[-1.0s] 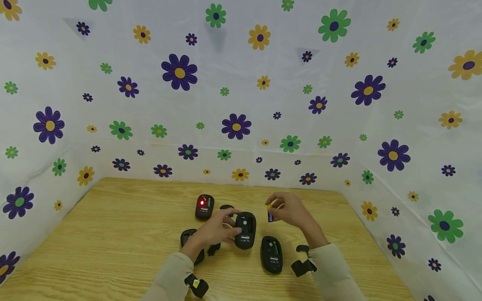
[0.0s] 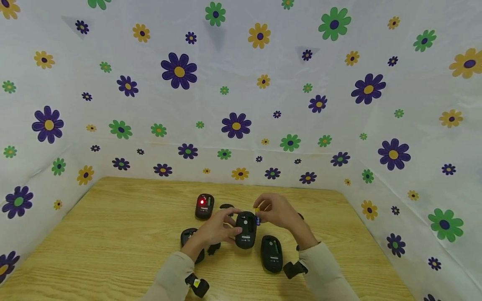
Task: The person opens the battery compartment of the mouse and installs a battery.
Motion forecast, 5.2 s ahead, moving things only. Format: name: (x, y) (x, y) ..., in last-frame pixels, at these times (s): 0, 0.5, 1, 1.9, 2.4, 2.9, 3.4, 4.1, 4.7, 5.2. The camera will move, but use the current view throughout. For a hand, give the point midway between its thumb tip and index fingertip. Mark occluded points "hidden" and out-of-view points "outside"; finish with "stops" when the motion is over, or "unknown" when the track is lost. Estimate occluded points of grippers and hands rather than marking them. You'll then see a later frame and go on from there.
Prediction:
black wireless mouse: (246, 230) (246, 231) (246, 230) (247, 229) (247, 228) (247, 229) (247, 229) (248, 229) (250, 225) (256, 219)
left hand: (244, 219) (244, 219) (244, 219) (244, 217) (245, 217) (245, 217) (246, 218) (245, 217) (248, 214) (253, 209)

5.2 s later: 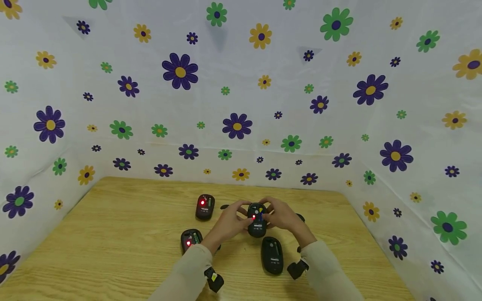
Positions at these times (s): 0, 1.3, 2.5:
black wireless mouse: (257, 220) (263, 216) (267, 215)
blue and yellow AA battery: (261, 214) (269, 211) (273, 210)
right hand: (261, 209) (268, 207) (273, 206)

